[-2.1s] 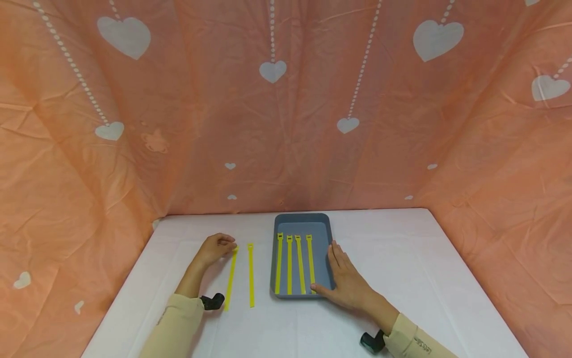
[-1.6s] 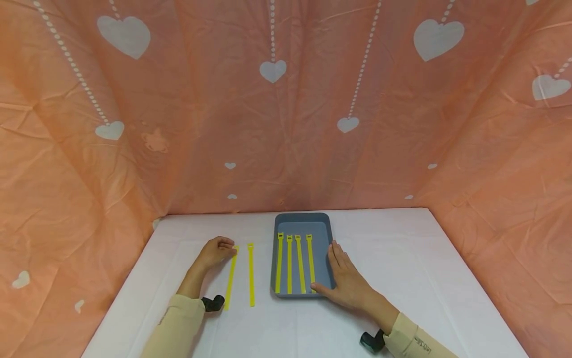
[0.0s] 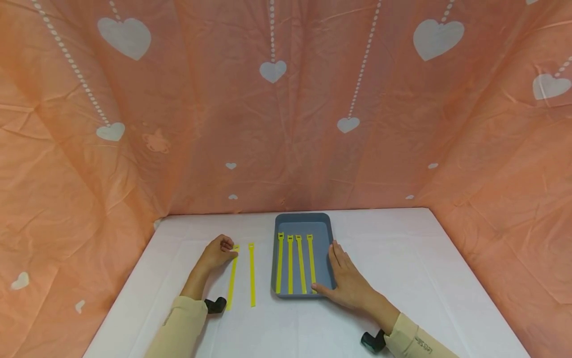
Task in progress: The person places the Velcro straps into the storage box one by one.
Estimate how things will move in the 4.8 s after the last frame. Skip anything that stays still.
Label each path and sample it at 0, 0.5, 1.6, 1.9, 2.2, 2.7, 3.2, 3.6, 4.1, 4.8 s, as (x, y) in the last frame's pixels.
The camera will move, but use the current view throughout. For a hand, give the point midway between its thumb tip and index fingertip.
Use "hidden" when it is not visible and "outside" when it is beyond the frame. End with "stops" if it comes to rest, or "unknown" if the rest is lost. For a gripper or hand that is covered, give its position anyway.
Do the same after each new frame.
yellow Velcro strap: (232, 278) (233, 279) (232, 277) (231, 278) (229, 277) (230, 277) (232, 274) (237, 265) (245, 254) (269, 242)
left hand: (231, 251) (231, 251) (228, 250) (227, 250) (227, 248) (229, 246) (232, 243) (235, 235) (242, 226) (263, 215)

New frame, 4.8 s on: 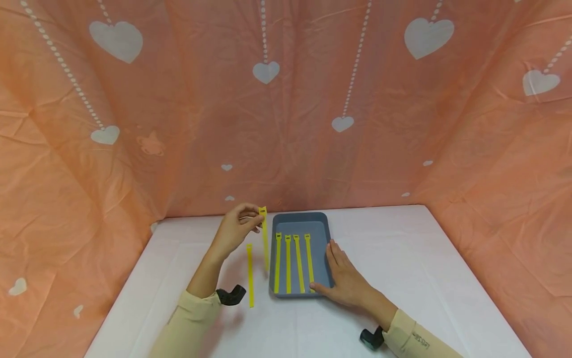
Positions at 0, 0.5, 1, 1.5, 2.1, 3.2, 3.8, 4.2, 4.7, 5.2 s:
yellow Velcro strap: (265, 242) (283, 242) (299, 244) (312, 245) (319, 246) (319, 254) stops
left hand: (259, 215) (277, 217) (294, 219) (306, 221) (312, 222) (313, 228) (314, 232) stops

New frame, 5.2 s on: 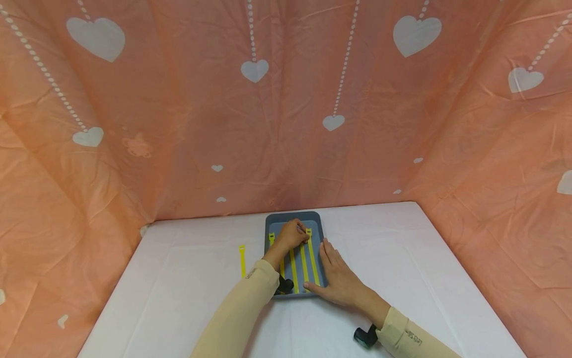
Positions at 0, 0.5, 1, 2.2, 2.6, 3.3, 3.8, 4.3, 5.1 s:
yellow Velcro strap: (243, 263) (243, 263) (243, 263) (243, 263) (243, 263) (243, 263) (243, 263) (243, 263) (230, 279)
left hand: (304, 235) (303, 234) (303, 234) (274, 226) (259, 228) (241, 235) (236, 240) (236, 243) (237, 249)

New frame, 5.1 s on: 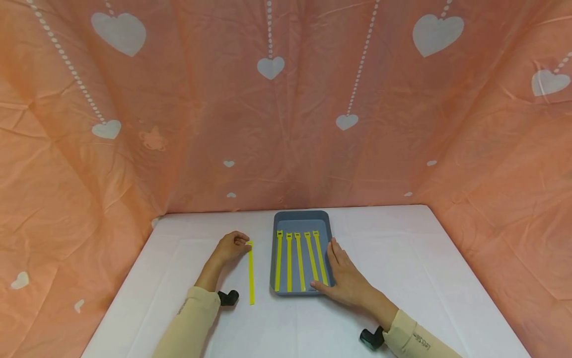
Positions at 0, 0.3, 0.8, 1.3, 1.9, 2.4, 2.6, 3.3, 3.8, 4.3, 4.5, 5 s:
yellow Velcro strap: (251, 272) (251, 272) (251, 272) (252, 272) (251, 271) (251, 268) (250, 266) (247, 261) (248, 248) (253, 238) (259, 235) (280, 233)
left hand: (246, 245) (246, 246) (245, 246) (245, 246) (245, 246) (242, 241) (241, 240) (238, 229) (237, 218) (241, 207) (247, 205) (266, 204)

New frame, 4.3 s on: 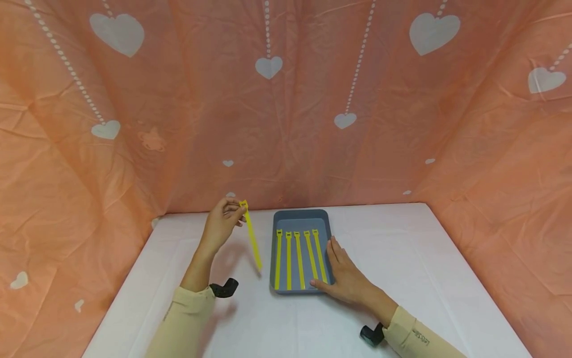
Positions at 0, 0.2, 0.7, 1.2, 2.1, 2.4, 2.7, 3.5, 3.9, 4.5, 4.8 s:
yellow Velcro strap: (252, 237) (259, 234) (279, 232) (296, 234) (315, 237) (318, 239) (320, 241) (325, 247) (326, 251) (327, 254) (328, 255)
left hand: (240, 206) (246, 204) (265, 203) (285, 207) (304, 210) (306, 211) (308, 213) (313, 222) (315, 224) (317, 229) (317, 230)

